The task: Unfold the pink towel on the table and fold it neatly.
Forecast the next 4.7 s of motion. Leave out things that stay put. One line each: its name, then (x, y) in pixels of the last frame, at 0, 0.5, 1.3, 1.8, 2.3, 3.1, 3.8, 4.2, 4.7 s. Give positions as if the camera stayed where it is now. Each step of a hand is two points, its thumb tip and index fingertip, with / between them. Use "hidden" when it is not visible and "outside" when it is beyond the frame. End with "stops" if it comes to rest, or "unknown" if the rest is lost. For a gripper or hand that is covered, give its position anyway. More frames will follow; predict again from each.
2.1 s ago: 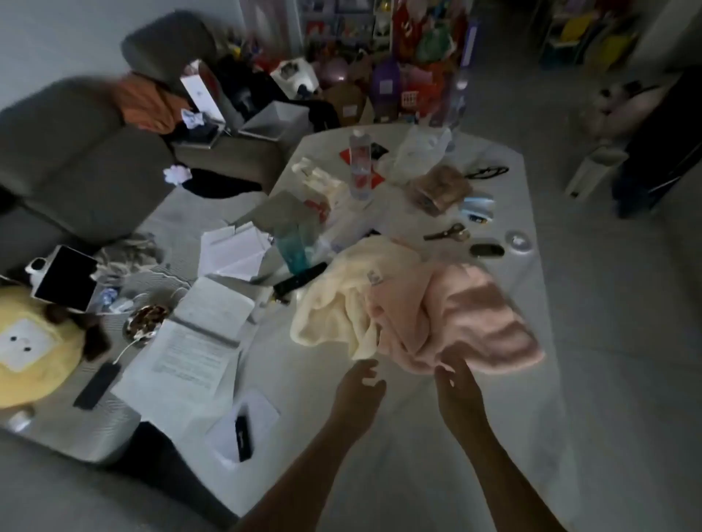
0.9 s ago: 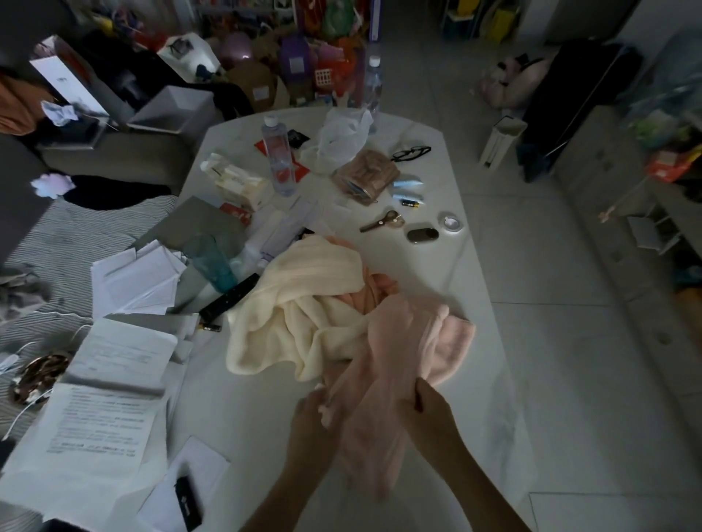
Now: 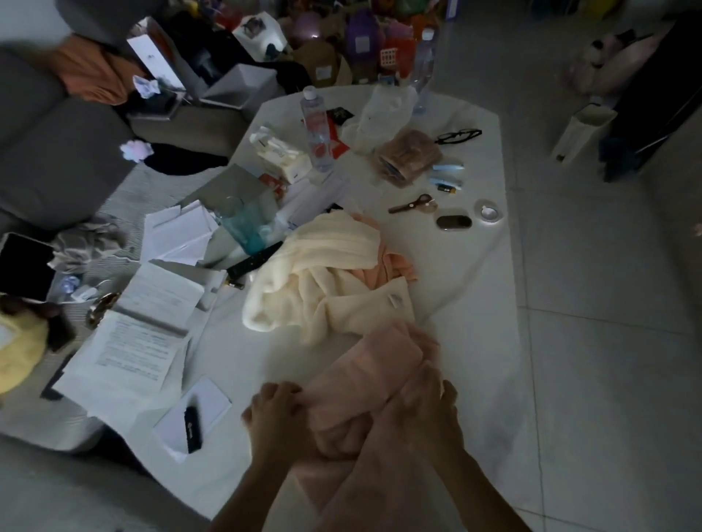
pink towel: (367, 422) (344, 425) (336, 436) (350, 423) (358, 437) (370, 454) (353, 465) (363, 484) (359, 453)
left hand: (297, 411)/(299, 394) (348, 476)/(346, 440) (293, 430)/(283, 393) (291, 320)/(292, 308) outside/(340, 492) (284, 500)/(293, 511) outside (238, 517)/(233, 489) (137, 442)/(121, 424)
right hand: (400, 400)/(432, 369) (371, 412)/(409, 362) (394, 406)/(412, 399) (442, 464)/(449, 451) (470, 479)/(475, 477) (457, 435)/(460, 429) (447, 420)/(443, 425) (440, 347)/(426, 353) (477, 262)/(478, 270)

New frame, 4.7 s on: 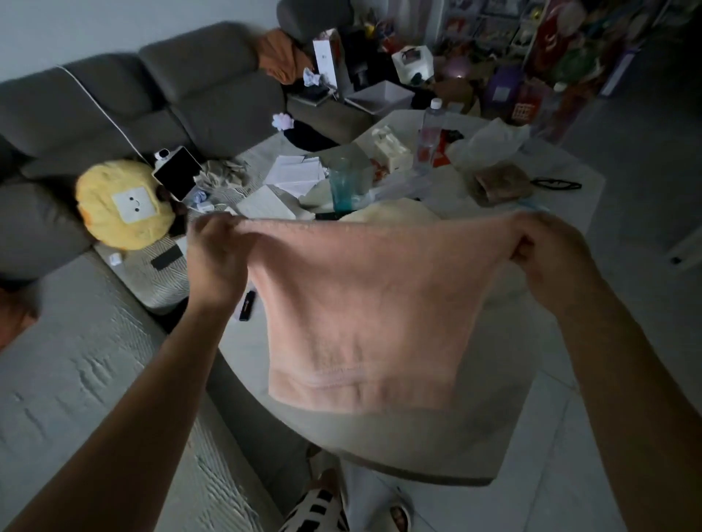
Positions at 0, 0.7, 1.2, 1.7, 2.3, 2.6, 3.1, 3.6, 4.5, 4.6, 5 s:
pink towel: (371, 307) (377, 387) (376, 393) (372, 380) (359, 369) (360, 369) (351, 361) (351, 365) (348, 357) (351, 358) (363, 354)
left hand: (251, 236)/(244, 226) (285, 417)/(280, 433) (307, 374)/(299, 356) (285, 305)/(291, 315) (294, 285)/(293, 294) (303, 292)/(301, 295) (289, 284)/(290, 287) (324, 301)/(321, 299) (314, 329)/(312, 316) (294, 358)/(273, 344) (284, 393)/(281, 400)
right hand: (509, 220)/(507, 221) (474, 410)/(472, 415) (464, 392)/(471, 391) (457, 344)/(454, 353) (438, 320)/(439, 320) (435, 319)/(433, 326) (433, 327)/(432, 330) (420, 312)/(419, 315) (401, 382)/(409, 375) (410, 389)/(424, 384) (472, 382)/(467, 372)

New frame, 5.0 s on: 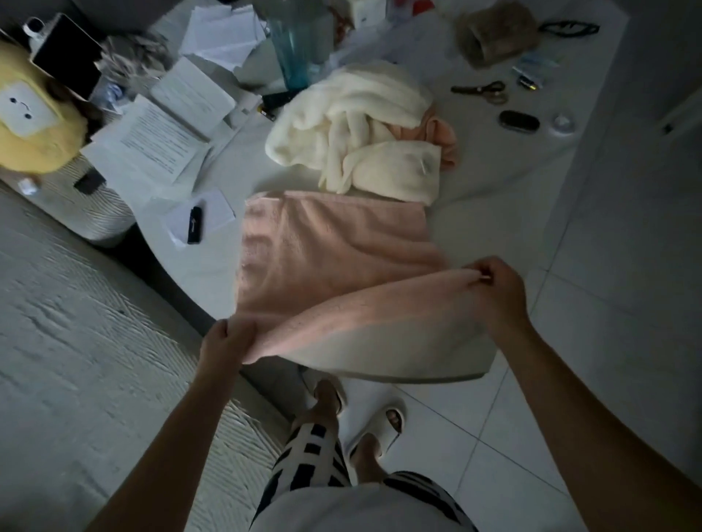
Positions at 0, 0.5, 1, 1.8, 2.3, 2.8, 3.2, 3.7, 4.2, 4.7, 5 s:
pink towel: (342, 269) (355, 310) (357, 317) (363, 294) (353, 279) (349, 292) (353, 298) (354, 291) stops
left hand: (254, 323)/(253, 329) (270, 403)/(280, 402) (263, 406)/(265, 410) (353, 249)/(338, 214) (352, 213)/(335, 178) (351, 262)/(332, 219) (347, 260)/(343, 227) (295, 192)/(293, 186) (278, 243)/(270, 250) (269, 267)/(242, 252) (347, 298)/(335, 256)
right hand: (469, 284)/(463, 275) (472, 340)/(477, 342) (471, 357)/(477, 357) (417, 250)/(423, 223) (391, 239)/(414, 214) (399, 305)/(425, 273) (434, 235)/(456, 215) (468, 210)/(467, 217) (450, 246)/(458, 257) (459, 246)/(475, 240) (363, 278)/(370, 248)

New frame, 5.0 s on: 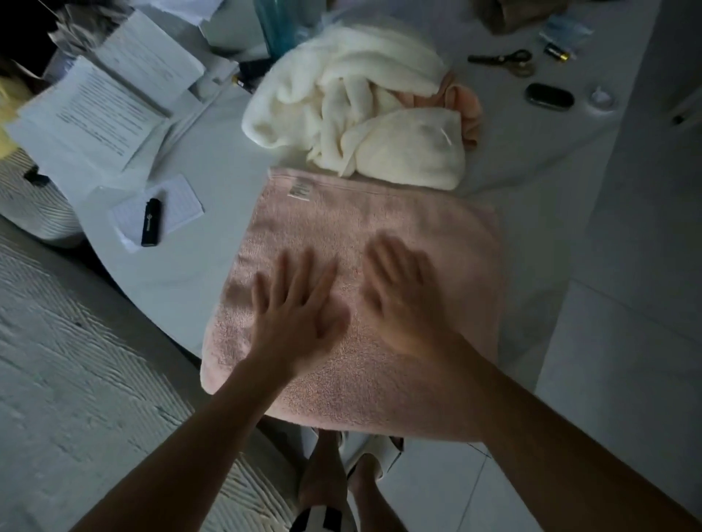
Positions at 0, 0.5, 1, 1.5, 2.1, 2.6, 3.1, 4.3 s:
pink towel: (362, 305) (366, 303) (371, 303) (378, 310) (382, 263) (373, 265) (367, 261) (415, 300)
left hand: (347, 314)/(331, 260) (343, 337)/(331, 275) (313, 441)/(300, 377) (220, 396)/(227, 394) (274, 180)/(277, 184) (260, 196)/(261, 202) unknown
right hand: (367, 288)/(374, 249) (420, 306)/(431, 264) (434, 461)/(432, 389) (489, 421)/(480, 404) (514, 220)/(514, 215) (495, 227)/(494, 236) (460, 235)/(437, 237) (456, 287)/(494, 266)

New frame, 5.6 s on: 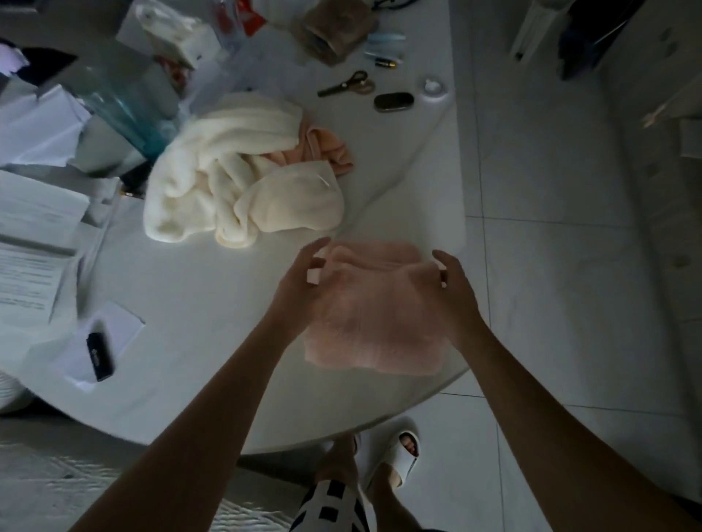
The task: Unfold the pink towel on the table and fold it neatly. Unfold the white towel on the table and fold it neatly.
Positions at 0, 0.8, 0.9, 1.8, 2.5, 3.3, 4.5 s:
pink towel: (376, 307) (374, 296) (375, 297) (374, 304) (420, 198) (396, 169) (396, 169)
cream-white towel: (241, 170) (241, 170) (241, 170) (241, 170) (241, 170) (245, 172) (223, 294)
left hand: (340, 272)/(333, 237) (338, 235)/(337, 238) (343, 235)/(341, 242) (323, 271)/(306, 246) (364, 176)/(365, 179) (231, 160)/(212, 136) (181, 303)/(141, 279)
right hand: (419, 274)/(426, 253) (423, 242)/(419, 251) (425, 244)/(421, 248) (432, 310)/(440, 307) (457, 201)/(450, 213) (373, 233)/(367, 218) (234, 373)/(236, 369)

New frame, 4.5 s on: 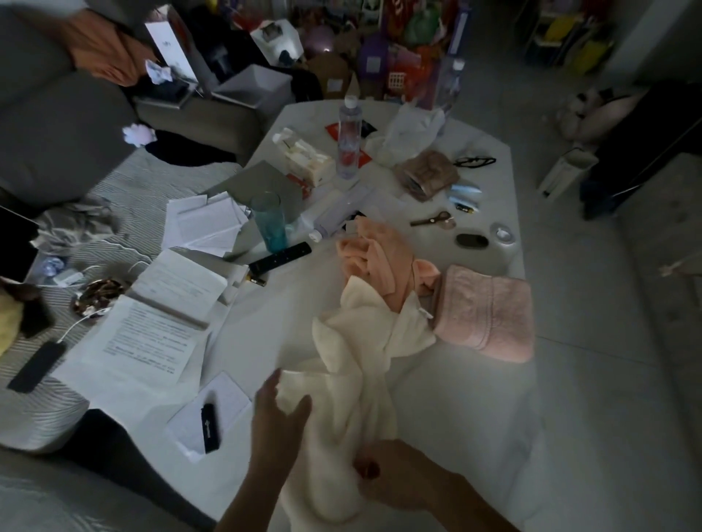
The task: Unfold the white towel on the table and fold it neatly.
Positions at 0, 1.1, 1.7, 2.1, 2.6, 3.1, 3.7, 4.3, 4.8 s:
cream-white towel: (342, 395) (397, 383) (397, 425) (390, 456) (390, 454) (377, 433) (363, 429) (375, 421) (378, 431)
left hand: (310, 399)/(276, 369) (281, 339)/(305, 336) (268, 449)/(273, 442) (294, 465)/(275, 445) (311, 392)/(310, 391) (281, 367)/(275, 359) (392, 390)/(399, 380) (423, 366)/(420, 365) (323, 424)/(311, 397)
right hand: (358, 479)/(354, 473) (522, 310)/(501, 300) (524, 435)/(515, 426) (500, 475)/(500, 479) (448, 389)/(448, 394) (443, 386)/(448, 386) (407, 403)/(391, 402) (459, 349)/(457, 354) (473, 442)/(479, 434)

